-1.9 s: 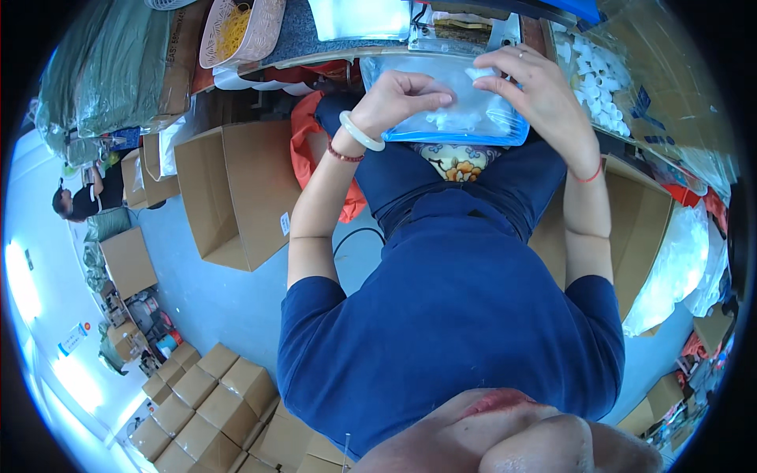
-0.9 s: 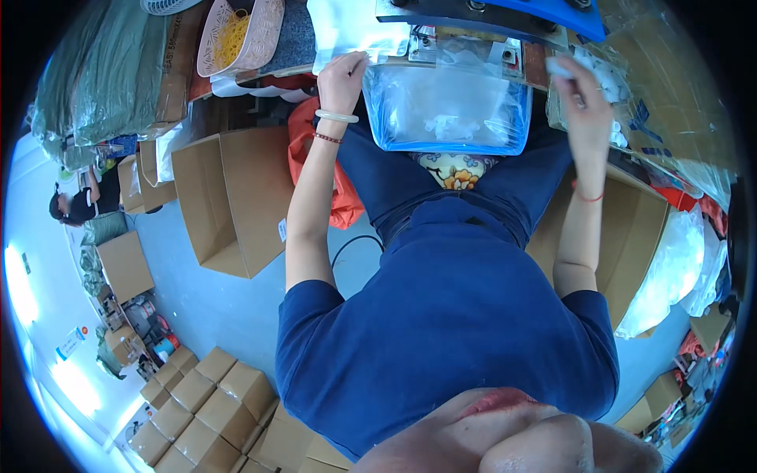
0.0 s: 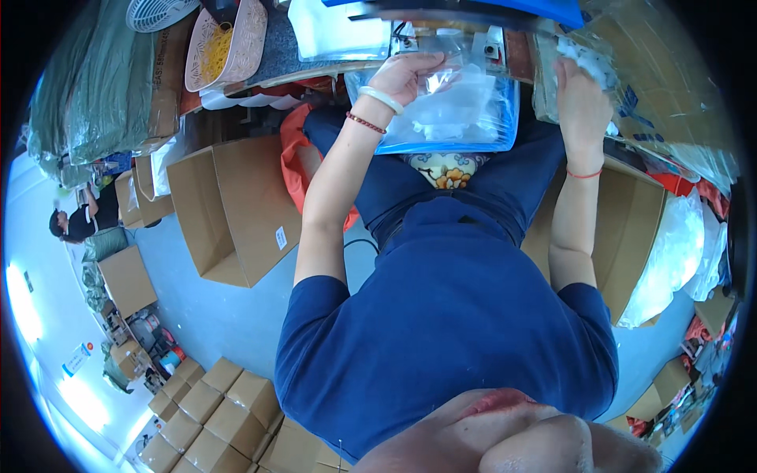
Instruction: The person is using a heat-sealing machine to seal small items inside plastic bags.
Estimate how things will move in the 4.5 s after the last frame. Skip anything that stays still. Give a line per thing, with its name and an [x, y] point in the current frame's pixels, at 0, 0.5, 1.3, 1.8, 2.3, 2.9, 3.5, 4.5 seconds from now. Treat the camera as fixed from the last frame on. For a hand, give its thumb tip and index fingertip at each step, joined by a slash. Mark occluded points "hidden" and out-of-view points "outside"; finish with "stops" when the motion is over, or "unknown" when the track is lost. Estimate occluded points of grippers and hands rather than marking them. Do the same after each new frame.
clear plastic pouch: hidden [340, 37] [456, 92] [449, 71] [449, 71] hidden hidden hidden
white plastic spout: hidden [563, 60] [460, 53] hidden hidden hidden hidden hidden
clear plastic pouch: hidden hidden hidden hidden [394, 66] [456, 91] [436, 71] hidden
white plastic spout: hidden hidden hidden hidden [490, 82] [461, 55] hidden hidden
left hand: [434, 57]/[447, 58] [356, 66]/[352, 52] [435, 89]/[446, 89] [383, 42]/[373, 34] [379, 78]/[375, 71] [438, 90]/[447, 91] [363, 64]/[358, 42] [437, 85]/[448, 87]
right hand: [554, 73]/[555, 61] [555, 65]/[558, 52] [489, 67]/[482, 48] [551, 60]/[550, 43] [494, 87]/[495, 70] [484, 63]/[479, 49] [549, 61]/[551, 51] [498, 59]/[499, 44]

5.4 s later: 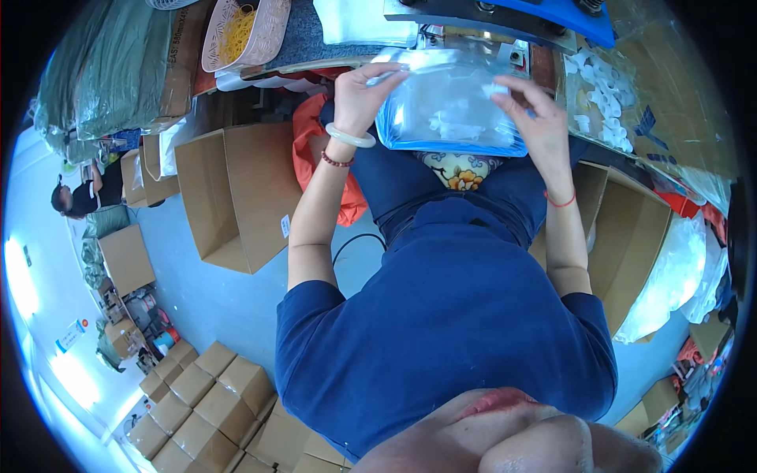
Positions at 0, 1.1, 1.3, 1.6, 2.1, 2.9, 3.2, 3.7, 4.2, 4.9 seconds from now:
clear plastic pouch: [414, 61] [479, 74] [473, 71] [473, 71] hidden hidden hidden hidden hidden hidden
clear plastic pouch: hidden hidden hidden [367, 27] [448, 83] [475, 70] [475, 70] hidden hidden hidden
white plastic spout: hidden hidden hidden [592, 75] [481, 72] hidden hidden hidden hidden hidden
clear plastic pouch: hidden hidden hidden hidden hidden hidden [392, 51] [475, 121] [475, 71] [471, 65]
white plastic spout: hidden hidden hidden hidden hidden hidden [525, 79] [489, 94] hidden hidden
left hand: [400, 75]/[397, 66] [458, 63]/[469, 63] [446, 64]/[445, 58] [385, 61]/[381, 44] [437, 95]/[437, 87] [405, 49]/[395, 27] [386, 67]/[384, 60] [452, 112]/[457, 111] [446, 58]/[450, 58] [433, 90]/[430, 82]
right hand: [503, 96]/[503, 79] [571, 72]/[570, 56] [573, 72]/[571, 56] [587, 79]/[590, 61] [492, 87]/[491, 64] [584, 66]/[589, 56] [531, 88]/[532, 69] [493, 98]/[489, 83] [570, 73]/[571, 61] [492, 93]/[493, 71]

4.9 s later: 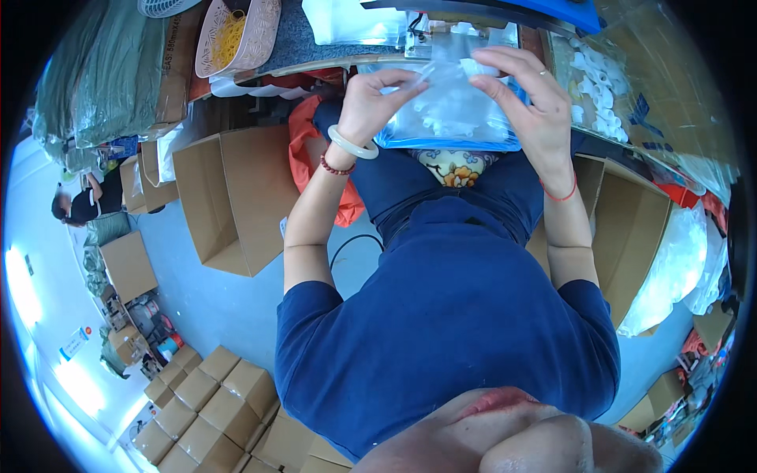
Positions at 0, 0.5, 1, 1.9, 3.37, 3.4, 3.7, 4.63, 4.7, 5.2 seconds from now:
clear plastic pouch: [428, 80] [468, 74] [461, 67] hidden hidden hidden hidden hidden hidden hidden
white plastic spout: [478, 69] [468, 35] hidden hidden hidden hidden hidden hidden hidden hidden
clear plastic pouch: hidden hidden [356, 26] [363, 54] [461, 65] [461, 65] [461, 65] hidden hidden hidden
white plastic spout: hidden hidden hidden [486, 88] hidden hidden [464, 30] hidden hidden hidden
clear plastic pouch: hidden hidden hidden hidden [353, 34] [353, 38] [356, 37] [452, 108] [465, 115] [469, 86]
white plastic spout: hidden hidden hidden hidden hidden hidden hidden [477, 77] [477, 83] [478, 50]
left hand: [422, 87]/[420, 79] [453, 70]/[466, 73] [382, 54]/[375, 35] [376, 58]/[373, 50] [389, 57]/[384, 40] [384, 58]/[382, 42] [374, 54]/[375, 44] [443, 102]/[447, 98] [446, 107]/[451, 105] [453, 84]/[463, 86]
right hand: [479, 86]/[479, 64] [543, 67]/[542, 47] [574, 70]/[575, 61] [485, 97]/[486, 81] [566, 60]/[565, 42] [564, 59]/[562, 41] [568, 63]/[565, 45] [480, 82]/[480, 63] [479, 85]/[478, 72] [503, 56]/[500, 45]

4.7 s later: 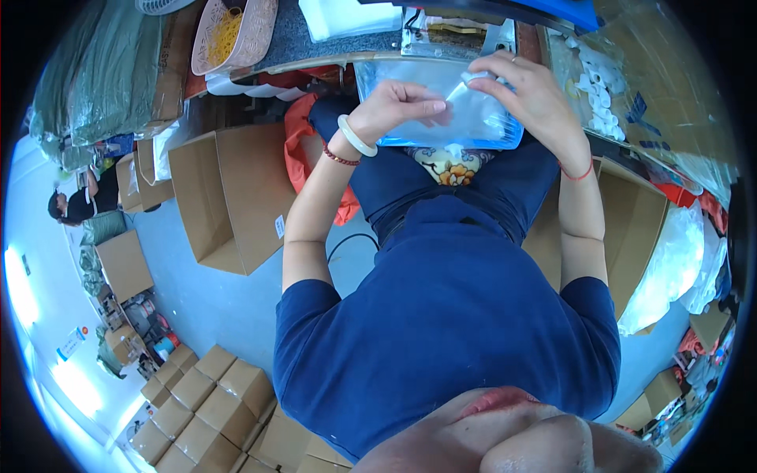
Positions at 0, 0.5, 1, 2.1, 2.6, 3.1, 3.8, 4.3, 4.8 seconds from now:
clear plastic pouch: [461, 112] [466, 84] [458, 64] hidden hidden hidden hidden hidden hidden
white plastic spout: [473, 80] [474, 47] hidden hidden hidden hidden hidden hidden hidden
clear plastic pouch: hidden hidden hidden [354, 44] [433, 77] [468, 98] [457, 59] [457, 59] hidden
white plastic spout: hidden hidden hidden [579, 65] [495, 61] [479, 60] [471, 43] [463, 29] hidden
clear plastic pouch: hidden hidden hidden hidden hidden hidden [353, 25] [428, 76] [465, 74]
white plastic spout: hidden hidden hidden hidden hidden hidden hidden [473, 58] [468, 35]
left hand: [442, 104]/[447, 102] [449, 82]/[459, 83] [414, 36]/[418, 37] [371, 57]/[372, 47] [430, 86]/[431, 78] [451, 98]/[461, 100] [379, 56]/[374, 36] [413, 85]/[411, 76] [445, 68]/[456, 69]
right hand: [475, 82]/[475, 69] [499, 54]/[497, 43] [564, 62]/[568, 45] [576, 68]/[583, 53] [492, 80]/[494, 59] [493, 65]/[492, 53] [570, 69]/[583, 60] [474, 78]/[473, 54] [522, 55]/[522, 37]

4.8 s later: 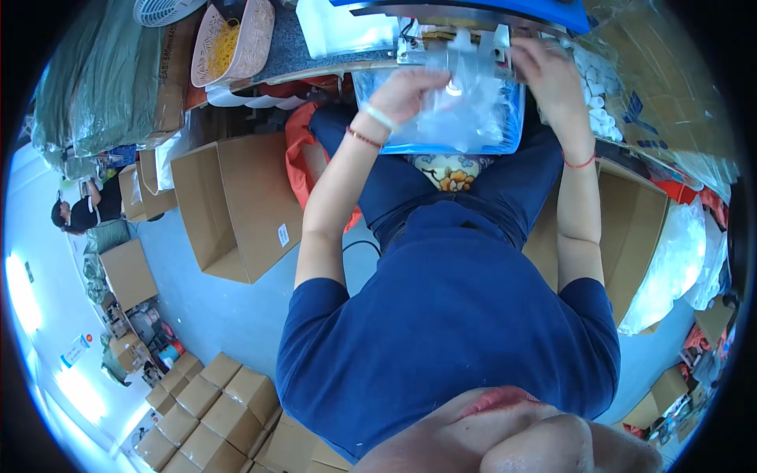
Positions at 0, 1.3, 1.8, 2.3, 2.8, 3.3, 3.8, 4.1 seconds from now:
clear plastic pouch: hidden [459, 117] [455, 70] [455, 70] hidden hidden hidden hidden
clear plastic pouch: hidden hidden hidden [352, 54] [397, 68] [449, 109] [460, 70] [454, 68]
white plastic spout: hidden hidden hidden hidden [537, 78] [468, 83] hidden hidden
left hand: [441, 75]/[452, 76] [433, 110]/[441, 109] [415, 54]/[415, 51] [361, 68]/[363, 61] [389, 85]/[387, 74] [434, 104]/[436, 98] [446, 61]/[457, 62] [409, 43]/[407, 37]
right hand: [516, 60]/[516, 41] [466, 83]/[463, 65] [568, 77]/[565, 61] [568, 63]/[572, 58] [538, 86]/[542, 69] [477, 85]/[473, 64] [558, 60]/[566, 46] [563, 63]/[567, 46]

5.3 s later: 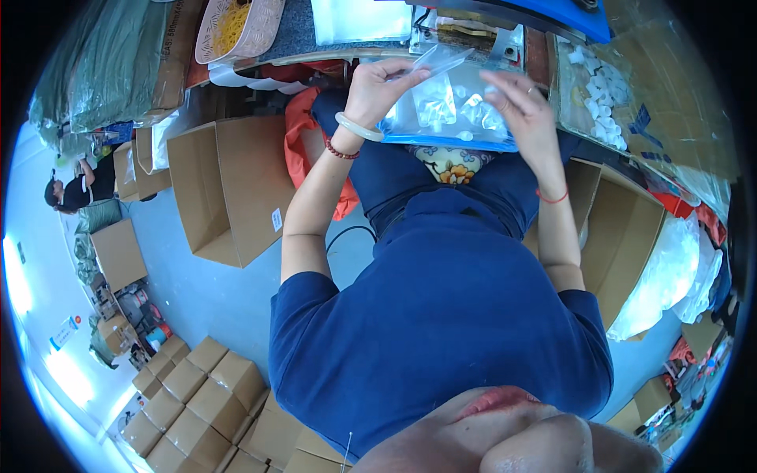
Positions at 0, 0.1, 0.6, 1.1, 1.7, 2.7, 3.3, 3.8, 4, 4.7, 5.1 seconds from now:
clear plastic pouch: [435, 64] [446, 69] [450, 92] [468, 66] [464, 69] hidden hidden hidden hidden hidden hidden
white plastic spout: [492, 90] [503, 69] [479, 73] [472, 28] hidden hidden hidden hidden hidden hidden hidden
clear plastic pouch: hidden hidden hidden hidden [362, 29] [469, 112] [467, 63] [467, 63] hidden hidden hidden
white plastic spout: hidden hidden hidden hidden hidden [483, 80] [478, 60] [473, 41] [471, 34] hidden hidden
clear plastic pouch: hidden hidden hidden hidden hidden hidden hidden [404, 57] [437, 68] [467, 70] [466, 68]
white plastic spout: hidden hidden hidden hidden hidden hidden hidden [504, 84] [489, 59] hidden hidden
left hand: [423, 77]/[421, 69] [432, 81]/[431, 74] [446, 93]/[447, 88] [457, 57]/[469, 59] [381, 55]/[379, 38] [455, 103]/[463, 104] [398, 33]/[391, 22] [394, 66]/[389, 60] [427, 81]/[423, 74] [454, 50]/[464, 51] [376, 52]/[377, 40]
right hand: [490, 93]/[486, 75] [496, 84]/[491, 63] [492, 75]/[492, 56] [567, 76]/[573, 64] [580, 89]/[580, 74] [486, 82]/[483, 63] [568, 71]/[570, 58] [506, 90]/[511, 73] [486, 76]/[492, 56] [577, 67]/[581, 60] [584, 67]/[589, 61]

